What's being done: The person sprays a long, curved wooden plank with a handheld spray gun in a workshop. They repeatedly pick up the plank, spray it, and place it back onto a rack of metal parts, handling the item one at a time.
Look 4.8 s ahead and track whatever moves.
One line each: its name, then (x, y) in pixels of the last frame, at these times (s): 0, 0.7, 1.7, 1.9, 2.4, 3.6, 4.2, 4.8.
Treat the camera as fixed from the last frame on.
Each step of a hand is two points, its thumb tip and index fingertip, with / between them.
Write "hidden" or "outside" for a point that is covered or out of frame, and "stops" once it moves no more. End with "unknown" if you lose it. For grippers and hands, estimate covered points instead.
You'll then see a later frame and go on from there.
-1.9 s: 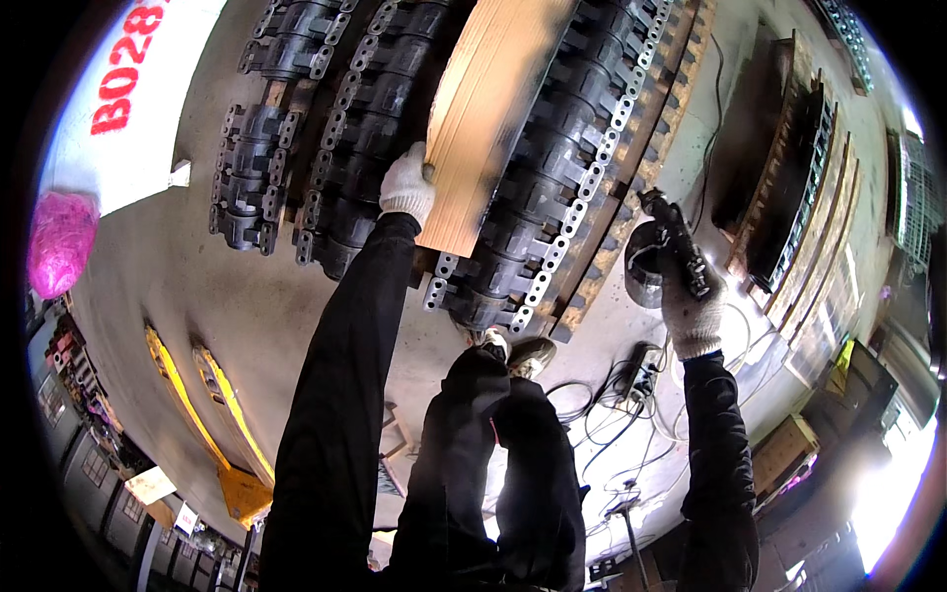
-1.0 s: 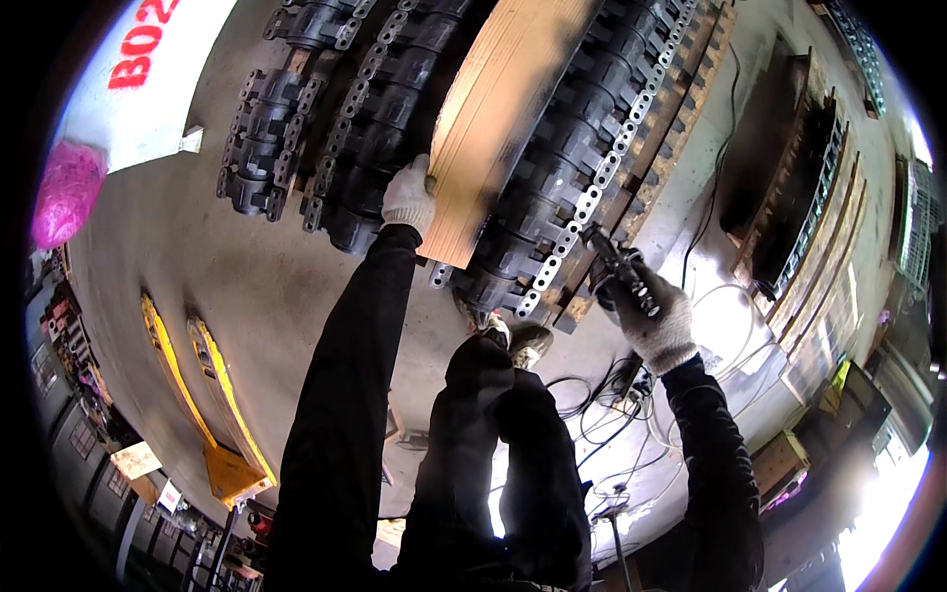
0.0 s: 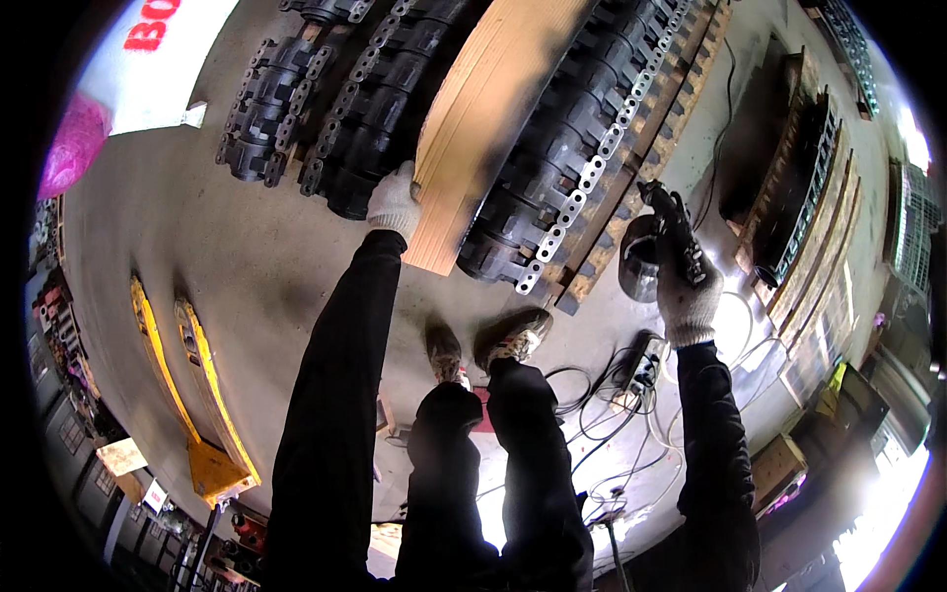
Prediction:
long cardboard strip: (476, 112) (474, 127) (463, 143) (460, 146) (461, 153) (456, 159) stops
paint spray gun: (664, 241) (636, 271) (556, 333) (581, 325) (569, 341) (553, 367) (561, 363) (561, 362)
left hand: (411, 187)/(410, 176) (411, 196)/(410, 184) (408, 201)/(406, 192) (404, 205)/(402, 196) (403, 209)/(400, 201) (396, 220)/(394, 210) stops
right hand: (664, 244)/(670, 230) (632, 281)/(635, 264) (549, 351)/(565, 329) (573, 338)/(586, 319) (563, 358)/(578, 340) (546, 383)/(560, 368) (556, 373)/(569, 360) (554, 376)/(569, 359)

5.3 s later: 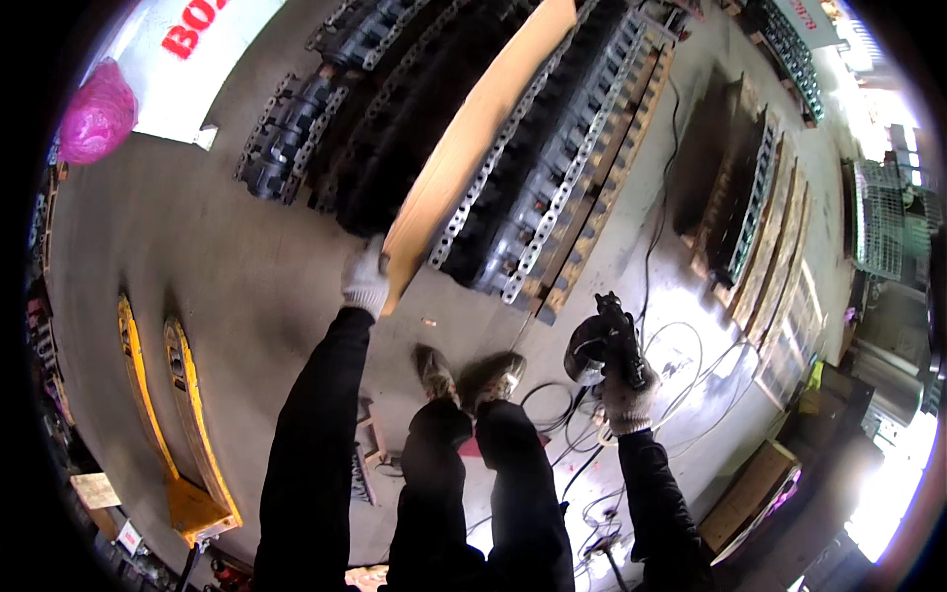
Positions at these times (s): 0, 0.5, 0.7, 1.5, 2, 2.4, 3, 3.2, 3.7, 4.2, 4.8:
long cardboard strip: (462, 145) (408, 94) (365, 113) (596, 220) (603, 232) (648, 187) (631, 120) (634, 107) (618, 134) stops
paint spray gun: (608, 343) (690, 284) (707, 253) (772, 239) (816, 213) (789, 161) (766, 129) (763, 136) (739, 133) (731, 124) (726, 123)
left hand: (383, 260)/(381, 244) (388, 299)/(373, 280) (492, 269)/(451, 259) (682, 270)/(656, 258) (360, 378)/(365, 355) (501, 317)/(499, 302) (580, 260)/(573, 245) (609, 203)/(597, 198) (599, 195)/(599, 195) (611, 200)/(606, 199) (613, 186)/(621, 189)
right hand: (611, 360)/(615, 345) (702, 294)/(695, 295) (719, 264)/(708, 267) (771, 232)/(762, 231) (819, 213)/(818, 210) (790, 143)/(789, 151) (787, 119)/(780, 120) (776, 128)/(770, 129) (748, 128)/(744, 134) (741, 120)/(737, 123) (734, 114)/(727, 117)

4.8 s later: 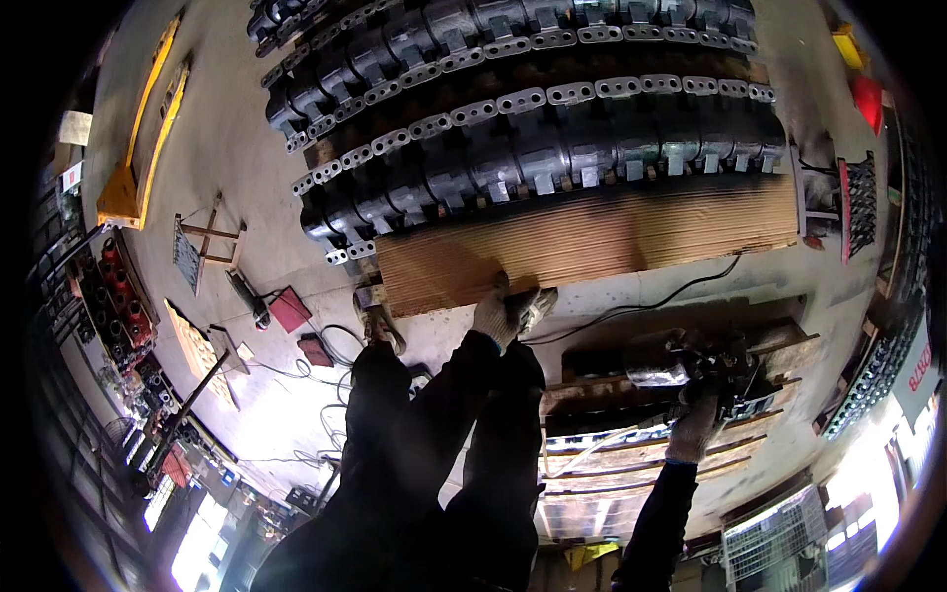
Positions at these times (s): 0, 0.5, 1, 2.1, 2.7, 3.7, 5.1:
long cardboard strip: (577, 240) (594, 238) (611, 236) (608, 232) (607, 231) (599, 232) (580, 237)
paint spray gun: (698, 367) (721, 341) (762, 298) (760, 300) (753, 299) (703, 303) (670, 311)
left hand: (503, 271)/(524, 279) (500, 273)/(509, 266) (499, 274)/(503, 263) (493, 270)/(503, 263) (494, 270)/(504, 264) (500, 271)/(510, 263) (504, 265)/(532, 277)
right hand: (716, 374)/(711, 364) (731, 350)/(738, 335) (779, 297)/(779, 287) (778, 298)/(779, 288) (774, 296)/(773, 289) (712, 304)/(711, 294) (677, 316)/(682, 304)

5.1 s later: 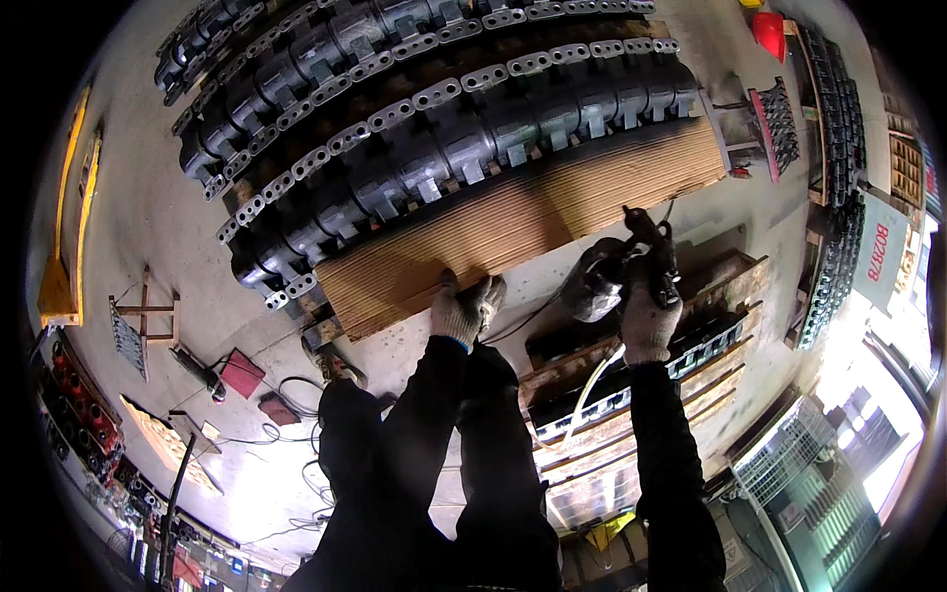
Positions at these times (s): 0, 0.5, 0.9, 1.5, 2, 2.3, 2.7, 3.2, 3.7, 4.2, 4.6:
long cardboard strip: (518, 219) (507, 228) (489, 232) (446, 247) (425, 260) (417, 263) (412, 261) (410, 262) (397, 262) (391, 271) (386, 279)
paint spray gun: (629, 263) (595, 275) (577, 279) (520, 307) (486, 332) (487, 338) (470, 335) (467, 340) (456, 340) (439, 346) (424, 350)
left hand: (449, 265)/(479, 272) (439, 273)/(454, 268) (430, 285)/(439, 276) (389, 295)/(403, 287) (378, 298)/(394, 291) (369, 299)/(388, 291) (361, 299)/(375, 289) (360, 298)/(374, 288) (348, 301)/(363, 292) (349, 313)/(364, 306) (342, 312)/(356, 304)
right hand: (637, 265)/(638, 254) (602, 283)/(600, 276) (585, 282)/(585, 274) (530, 312)/(534, 300) (491, 337)/(498, 325) (491, 340)/(502, 321) (477, 337)/(483, 323) (471, 344)/(481, 330) (459, 347)/(469, 332) (443, 356)/(446, 344) (427, 359)/(432, 348)

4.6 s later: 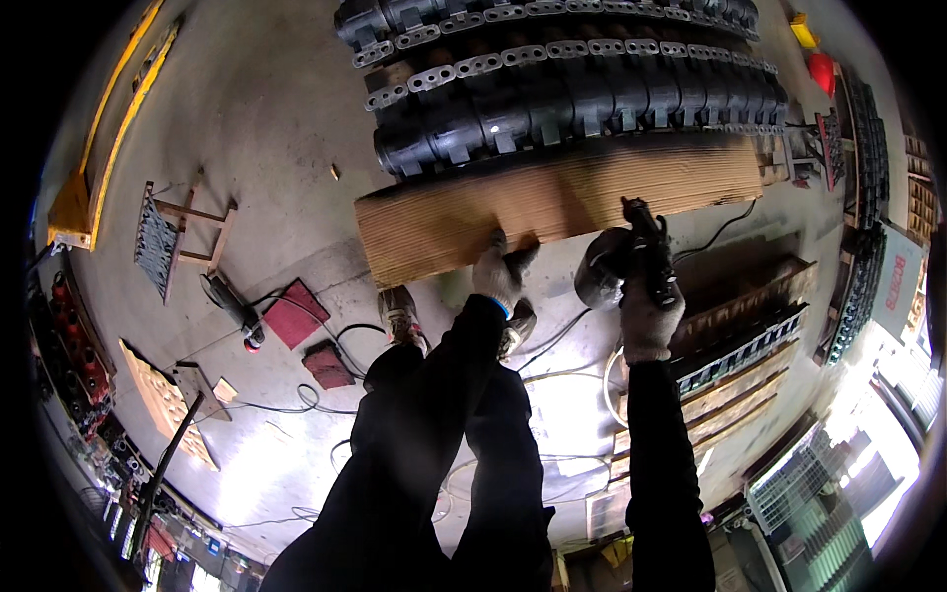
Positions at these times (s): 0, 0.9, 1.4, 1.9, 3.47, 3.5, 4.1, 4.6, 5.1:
long cardboard strip: (556, 198) (538, 197) (531, 200) (526, 201) (511, 207) (511, 207) (513, 206) (529, 203) (541, 204)
paint spray gun: (632, 255) (584, 264) (595, 253) (559, 263) (500, 274) (501, 274) (510, 268) (554, 258) (621, 241)
left hand: (495, 228)/(508, 225) (480, 229)/(491, 225) (473, 231)/(484, 227) (473, 233)/(483, 230) (473, 245)/(492, 237) (471, 245)/(491, 237) (469, 246)/(484, 245) (457, 245)/(475, 241) (449, 245)/(464, 241)
right hand: (637, 263)/(638, 254) (589, 276)/(593, 260) (598, 257)/(600, 246) (567, 270)/(570, 258) (499, 289)/(509, 273) (499, 289)/(508, 273) (510, 282)/(519, 267) (556, 267)/(563, 253) (622, 241)/(625, 236)

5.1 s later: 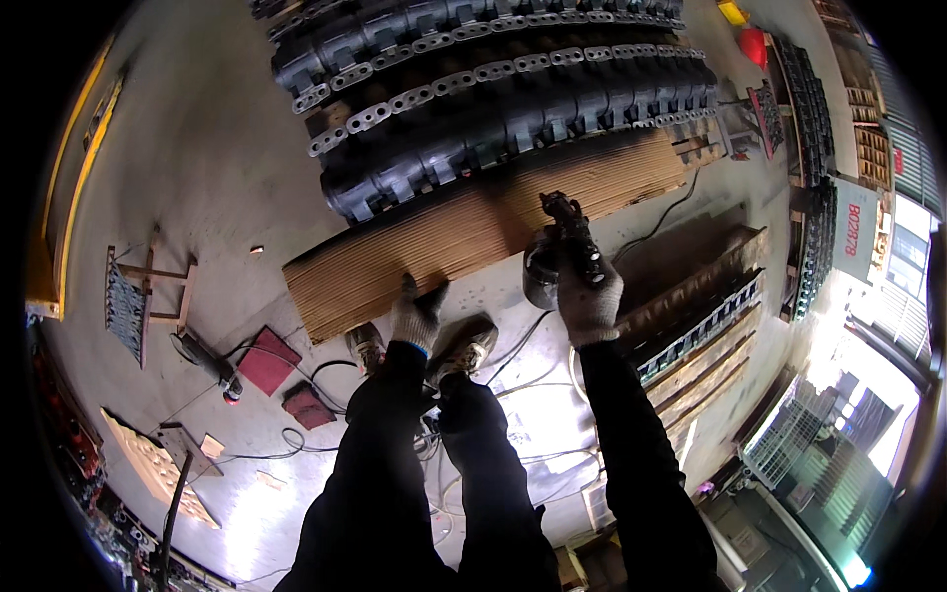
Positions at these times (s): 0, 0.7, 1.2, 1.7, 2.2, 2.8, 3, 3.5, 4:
long cardboard strip: (485, 222) (477, 234) (364, 286) (79, 265) hidden hidden hidden hidden hidden
paint spray gun: (564, 249) (616, 261) (618, 454) (579, 547) (568, 550) (542, 573) outside outside (327, 573)
left hand: (404, 274)/(418, 268) (385, 295)/(399, 286) (231, 405)/(246, 373) (69, 448)/(78, 409) unknown
right hand: (565, 249)/(566, 243) (626, 271)/(625, 262) (617, 465)/(624, 450) (594, 544)/(590, 532) (578, 553)/(566, 542) (550, 577)/(553, 561) outside/(508, 589) outside (321, 588)/(352, 574)

